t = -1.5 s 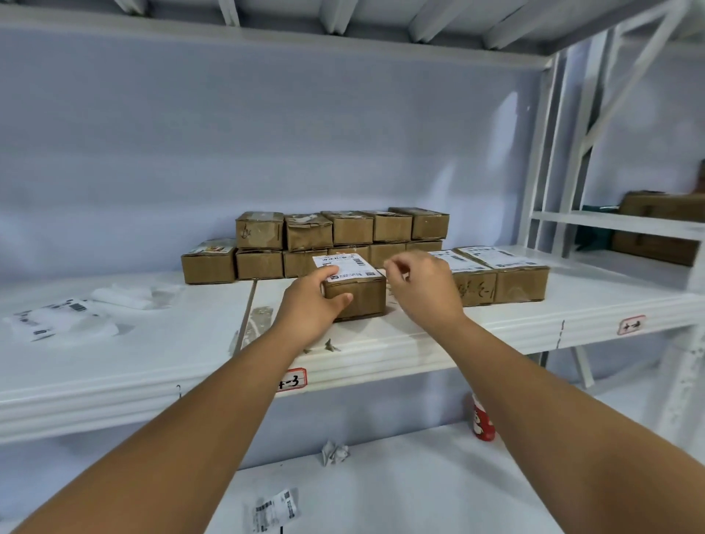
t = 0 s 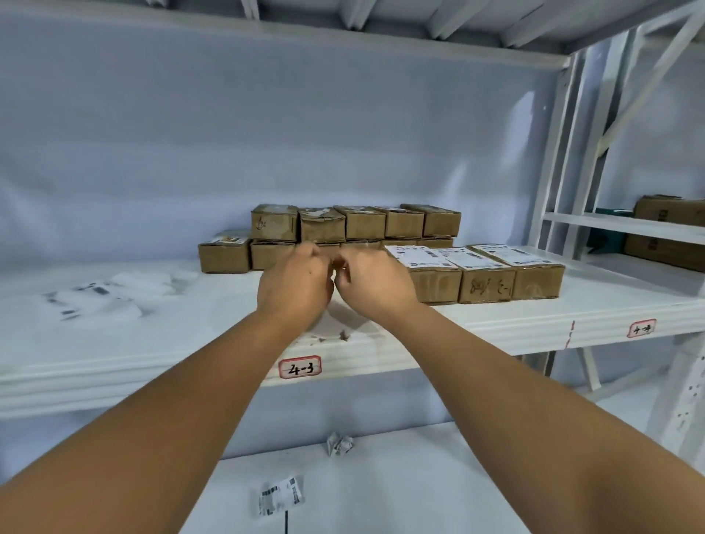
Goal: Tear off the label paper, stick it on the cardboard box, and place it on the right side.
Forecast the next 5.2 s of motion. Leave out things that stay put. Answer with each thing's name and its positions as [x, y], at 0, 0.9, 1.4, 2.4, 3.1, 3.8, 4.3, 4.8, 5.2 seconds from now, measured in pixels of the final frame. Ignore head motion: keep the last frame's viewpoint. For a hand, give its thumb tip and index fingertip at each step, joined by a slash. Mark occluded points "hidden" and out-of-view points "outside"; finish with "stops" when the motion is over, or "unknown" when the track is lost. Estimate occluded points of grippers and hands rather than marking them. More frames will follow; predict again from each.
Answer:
cardboard box with colorful sticker: [225, 253] [225, 253] [225, 253] [225, 253] [225, 253] [225, 253] [231, 239] [206, 243] [196, 249]
white printed shipping label: [83, 297] [65, 295] [81, 280] [53, 291] [140, 244] [277, 229] [285, 239] stops
left hand: [325, 267]/[327, 261] [61, 305]/[63, 276] [58, 300]/[77, 291] [28, 270]/[42, 262] [95, 272]/[122, 252] [252, 239]/[263, 241] [249, 257]/[231, 237] [253, 252]/[223, 232] [241, 260]/[246, 239]
right hand: [342, 264]/[335, 264] [82, 316]/[103, 287] [146, 278]/[140, 284] [122, 292]/[117, 284] [183, 255]/[172, 246] [297, 233]/[284, 235] [307, 236]/[296, 243] stops

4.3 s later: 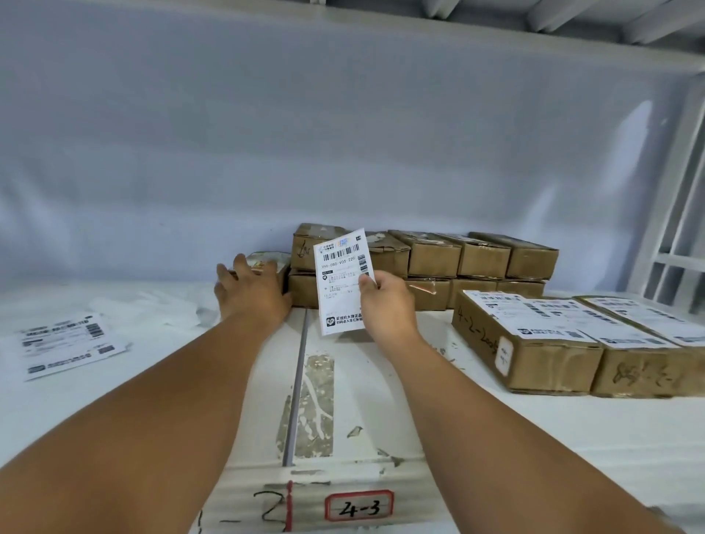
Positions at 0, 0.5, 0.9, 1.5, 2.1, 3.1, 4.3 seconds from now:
cardboard box with colorful sticker: [268, 265] [238, 269] [225, 274] [219, 274] [296, 250] [377, 346] [377, 346]
white printed shipping label: [345, 282] [346, 286] [345, 284] [343, 283] [403, 270] [402, 253] [369, 239]
left hand: [288, 290]/[268, 262] [293, 284]/[259, 256] [278, 292]/[285, 266] [279, 288]/[270, 266] [343, 305]/[333, 262] [359, 259]/[372, 263] [343, 271]/[355, 257]
right hand: [366, 272]/[351, 280] [366, 278]/[352, 283] [366, 275]/[351, 280] [367, 275]/[350, 283] [417, 282]/[409, 279] [410, 263]/[405, 248] [388, 253]/[385, 252]

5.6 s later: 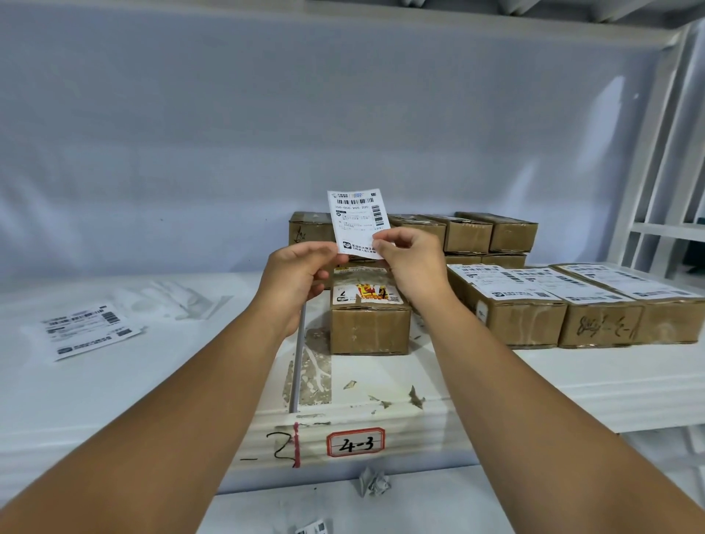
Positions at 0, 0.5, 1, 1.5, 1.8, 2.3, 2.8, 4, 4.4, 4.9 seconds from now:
white printed shipping label: [359, 224] [351, 228] [341, 248] [297, 230] [290, 223] [290, 217] [296, 210] [364, 237] [385, 230] [391, 218]
translucent label backing sheet: hidden hidden hidden hidden hidden hidden hidden [319, 235] [281, 243] [240, 215]
left hand: [332, 246]/[340, 244] [337, 256]/[347, 255] [344, 247]/[351, 249] [342, 250]/[349, 253] [343, 259]/[351, 261] [344, 253]/[345, 255] [338, 255]/[346, 257] [293, 237]/[306, 235] [247, 261]/[253, 253] [224, 221]/[232, 215]
right hand: [376, 239]/[372, 235] [369, 242]/[366, 237] [345, 246]/[340, 244] [344, 253]/[339, 245] [350, 260]/[335, 250] [350, 256]/[335, 250] [343, 258]/[336, 245] [402, 244]/[386, 234] [405, 219]/[407, 218] [422, 219]/[434, 211]

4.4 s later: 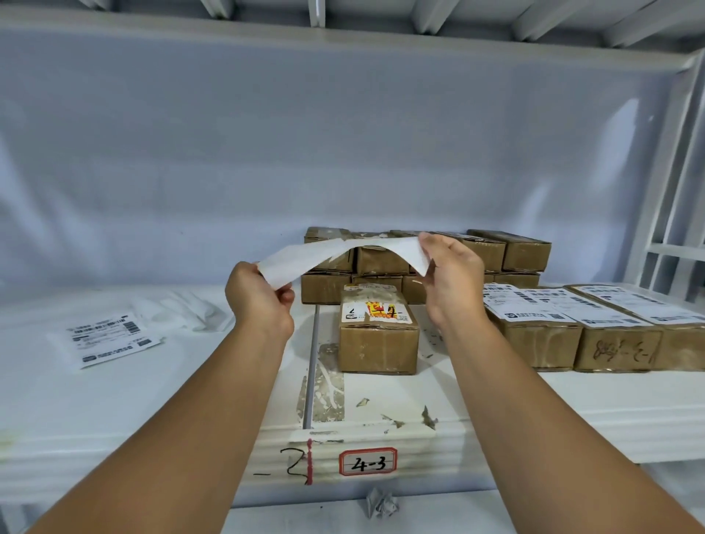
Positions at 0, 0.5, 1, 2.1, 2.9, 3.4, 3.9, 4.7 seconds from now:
white printed shipping label: [399, 248] [405, 237] [383, 237] [353, 227] [376, 266] [377, 270] [376, 280] [374, 286]
translucent label backing sheet: [297, 259] [258, 231] hidden [242, 287] stops
left hand: [263, 276]/[270, 269] [243, 237]/[251, 231] [210, 279]/[218, 282] [343, 240]/[351, 233] [353, 265]/[360, 264] [353, 277]/[356, 279] [356, 291]/[357, 289] [360, 297]/[354, 292]
right hand: [419, 237]/[420, 237] [435, 238]/[448, 230] [415, 227]/[412, 235] [362, 243]/[373, 242] [394, 255]/[393, 247] [389, 267]/[388, 259] [387, 275]/[387, 264] [374, 288]/[376, 268]

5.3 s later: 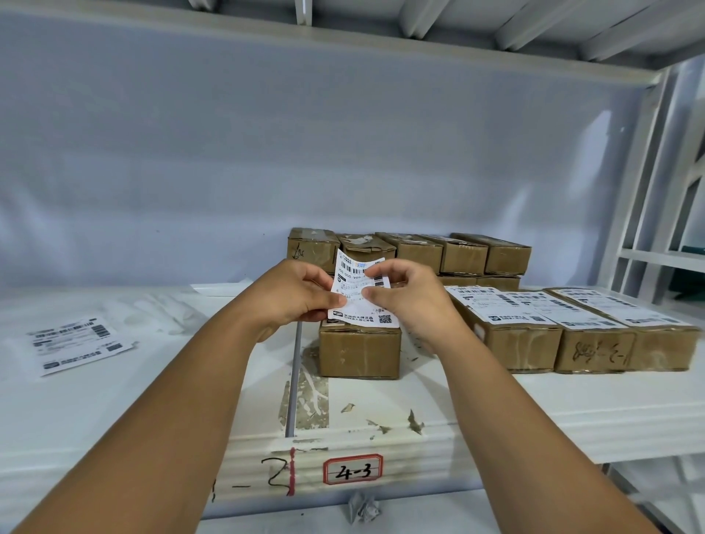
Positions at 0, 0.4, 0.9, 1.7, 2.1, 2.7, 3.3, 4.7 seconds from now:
white printed shipping label: [360, 290] [357, 292] [357, 292] [357, 294] [357, 294] [362, 294] [362, 299] [366, 307]
left hand: [346, 302]/[341, 295] [350, 312]/[344, 295] [356, 310]/[347, 293] [358, 315]/[350, 293] [362, 311]/[339, 259] [367, 310]/[340, 264] [370, 296]/[367, 281] [365, 281]/[374, 281]
right hand: [361, 290]/[361, 272] [357, 295]/[358, 274] [353, 293]/[353, 277] [354, 300]/[357, 284] [350, 301]/[355, 288] [371, 289]/[363, 286] [372, 291]/[363, 289] [372, 298]/[368, 280]

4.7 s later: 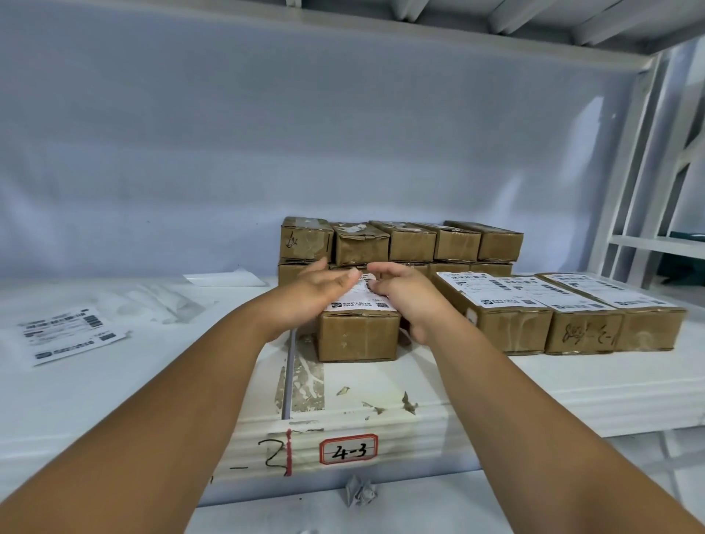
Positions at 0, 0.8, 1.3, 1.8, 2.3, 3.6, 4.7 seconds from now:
cardboard box with colorful sticker: [358, 323] [351, 330] [347, 332] [348, 332] [348, 327] [367, 329] [426, 328]
white printed shipping label: [360, 294] [351, 303] [346, 305] [345, 305] [342, 296] [370, 300] [412, 293]
left hand: [359, 267]/[368, 268] [351, 288]/[369, 279] [349, 284]/[358, 275] [343, 283]/[350, 275] [303, 269]/[317, 266] [377, 306]/[380, 282] [422, 298]/[410, 286]
right hand: [366, 285]/[361, 267] [352, 290]/[352, 268] [347, 295]/[348, 264] [350, 292]/[340, 284] [363, 288]/[344, 278] [377, 283]/[366, 278] [483, 268]/[473, 267]

